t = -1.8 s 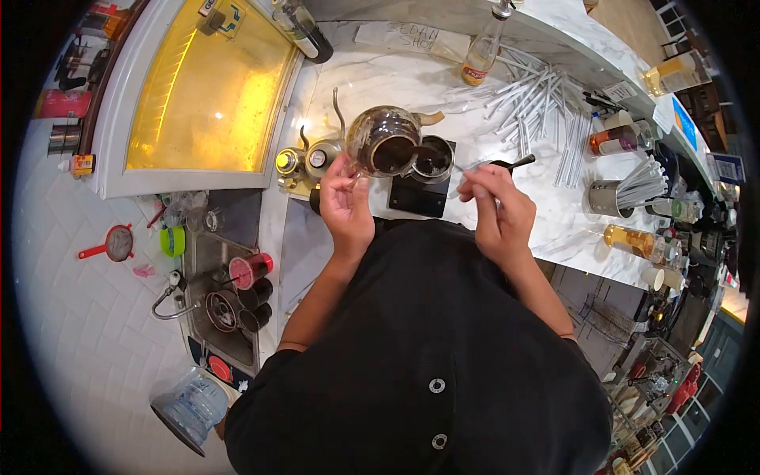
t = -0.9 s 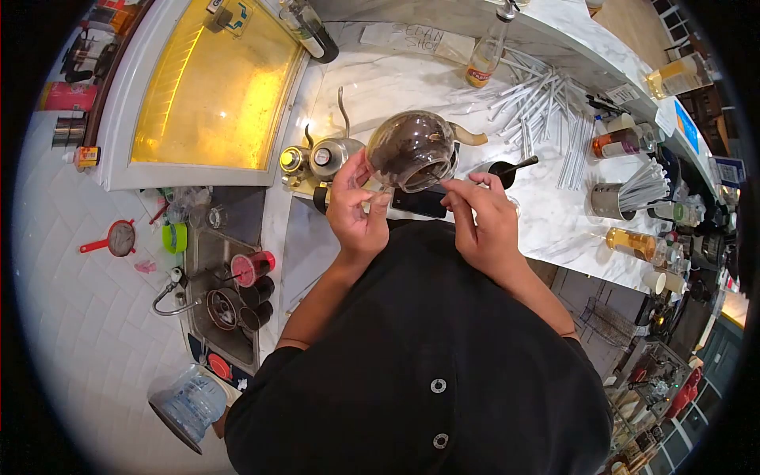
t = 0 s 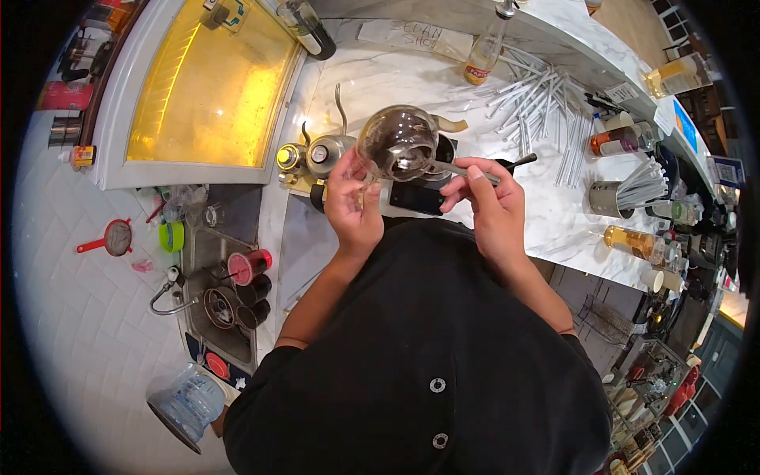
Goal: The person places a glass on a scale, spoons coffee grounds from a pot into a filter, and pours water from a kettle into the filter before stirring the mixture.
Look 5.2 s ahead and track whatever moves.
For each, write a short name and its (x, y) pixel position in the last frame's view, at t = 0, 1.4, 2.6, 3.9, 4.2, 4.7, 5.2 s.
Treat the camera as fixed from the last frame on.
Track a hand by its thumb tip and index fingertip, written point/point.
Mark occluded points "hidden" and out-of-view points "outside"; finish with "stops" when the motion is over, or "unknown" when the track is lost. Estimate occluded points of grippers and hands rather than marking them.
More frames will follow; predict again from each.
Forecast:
glass coffee pot: (398, 141) (382, 144) (378, 129) (414, 123) (412, 125) (418, 127) (397, 109)
metal spoon: (444, 166) (422, 192) (448, 178) (436, 179) (441, 179) (453, 177) (472, 170)
left hand: (378, 182)/(361, 178) (354, 190)/(335, 180) (352, 167)/(337, 159) (376, 155)/(362, 143) (379, 159)/(363, 148) (386, 159)/(368, 150) (369, 141)/(356, 134)
right hand: (470, 167)/(453, 160) (437, 191)/(417, 179) (461, 173)/(447, 164) (442, 172)/(437, 154) (446, 179)/(440, 162) (468, 160)/(455, 154) (496, 161)/(482, 154)

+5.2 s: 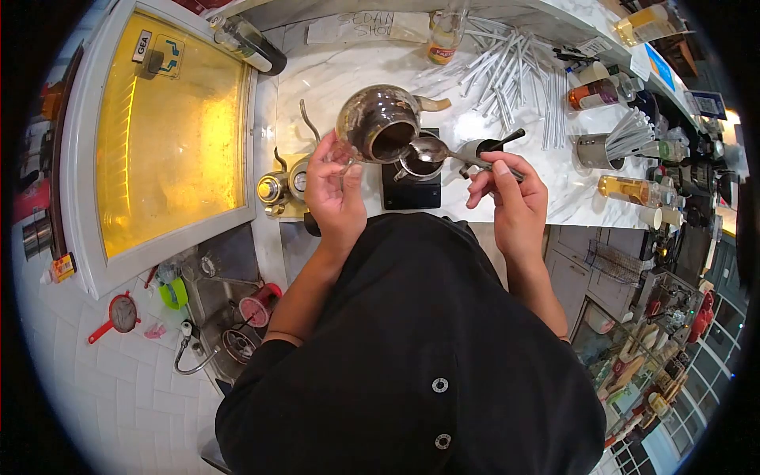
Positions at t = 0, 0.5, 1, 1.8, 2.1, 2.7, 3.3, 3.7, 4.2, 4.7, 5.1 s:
glass coffee pot: (379, 123) (370, 119) (394, 109) (401, 79) stops
metal spoon: (461, 157) (444, 160) (428, 121) (408, 73) stops
large steel gooseneck kettle: (303, 178) (303, 178) (303, 178) (303, 178) (303, 178) (303, 178) (303, 178) (303, 178) (303, 178) (323, 188) (366, 246)
left hand: (357, 165)/(341, 160) (349, 156)/(337, 155) (359, 138)/(350, 139) (380, 81)/(376, 89) (381, 85)/(375, 93) (378, 99)/(353, 96) (348, 244)/(339, 229) (345, 304)/(333, 293) (299, 301)/(295, 287) (288, 290)/(285, 276) (298, 281)/(296, 268)
right hand: (498, 161)/(480, 154) (462, 173)/(447, 155) (441, 133)/(435, 113) (502, 155)/(509, 133) (501, 162)/(509, 142) (502, 185)/(512, 162) (496, 236)/(500, 211) (445, 252)/(443, 233) (312, 214)/(314, 212) (323, 212)/(329, 228) (388, 274)/(394, 272)

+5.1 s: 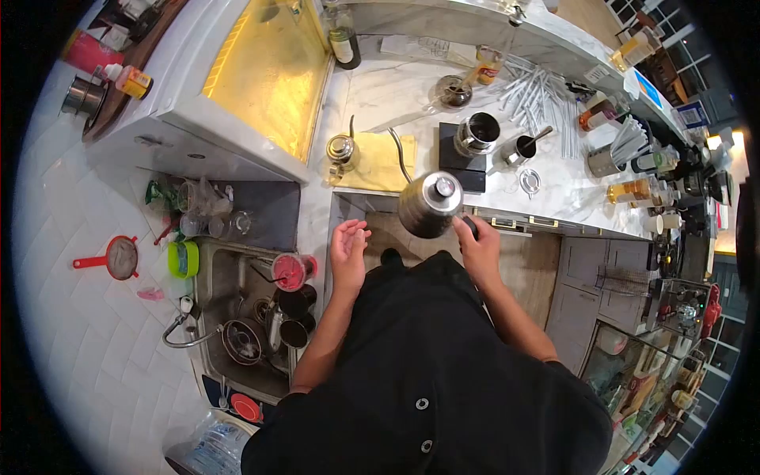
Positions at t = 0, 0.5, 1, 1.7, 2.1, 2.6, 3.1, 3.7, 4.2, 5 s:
large steel gooseneck kettle: (430, 203) (526, 224) (563, 196) (567, 185) (566, 188) (570, 195) (574, 193) (568, 202) (572, 193) (560, 192)
left hand: (359, 227)/(356, 219) (405, 198)/(397, 191) (422, 169)/(416, 145) stops
right hand: (456, 218)/(457, 223) (552, 248)/(562, 239) (585, 214)/(595, 203) (583, 194)/(592, 184) (580, 197)/(590, 187) (583, 203)/(593, 193) (591, 200)/(601, 191) (584, 209)/(595, 199) (591, 199)/(602, 189) (577, 199)/(588, 188)

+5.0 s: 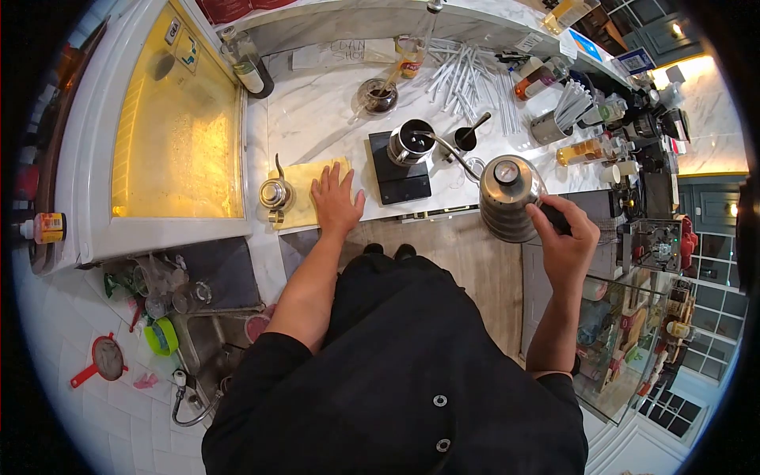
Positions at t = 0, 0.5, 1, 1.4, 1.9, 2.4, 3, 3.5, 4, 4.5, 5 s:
large steel gooseneck kettle: (512, 197) (523, 200) (511, 196) (515, 199) (508, 202) (511, 204) (517, 197) (505, 197) (501, 203) stops

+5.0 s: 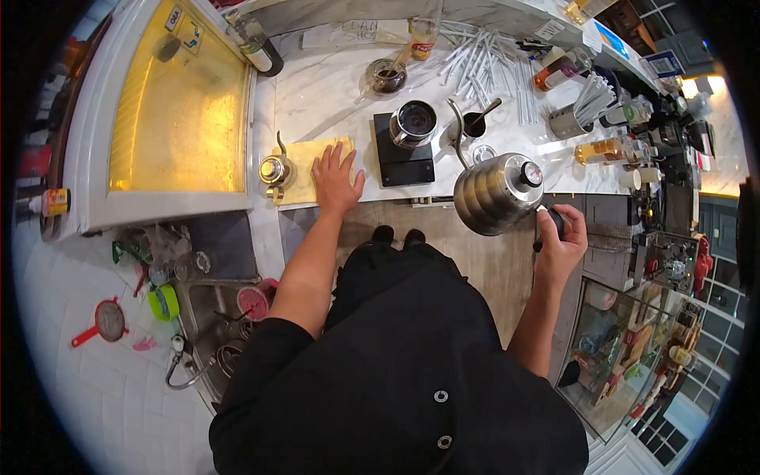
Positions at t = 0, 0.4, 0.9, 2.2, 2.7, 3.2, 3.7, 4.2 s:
large steel gooseneck kettle: (498, 194) (483, 210) (404, 211) (327, 156) stops
dark-handled metal spoon: (486, 112) (486, 112) (486, 112) (486, 112) (486, 112) (489, 120) (455, 116) (430, 122)
left hand: (361, 170)/(353, 149) (361, 218)/(347, 203) (346, 288)/(335, 276) (322, 269)/(313, 254) (390, 204)/(382, 186) (404, 177)/(390, 159) (400, 143)/(388, 130) (397, 137)/(395, 141)
right hand: (541, 211)/(553, 205) (529, 222)/(538, 210) (439, 221)/(444, 211) (338, 191)/(345, 172) (488, 124)/(497, 119) (494, 122)/(493, 119) (467, 132)/(466, 120) (441, 145)/(437, 130)

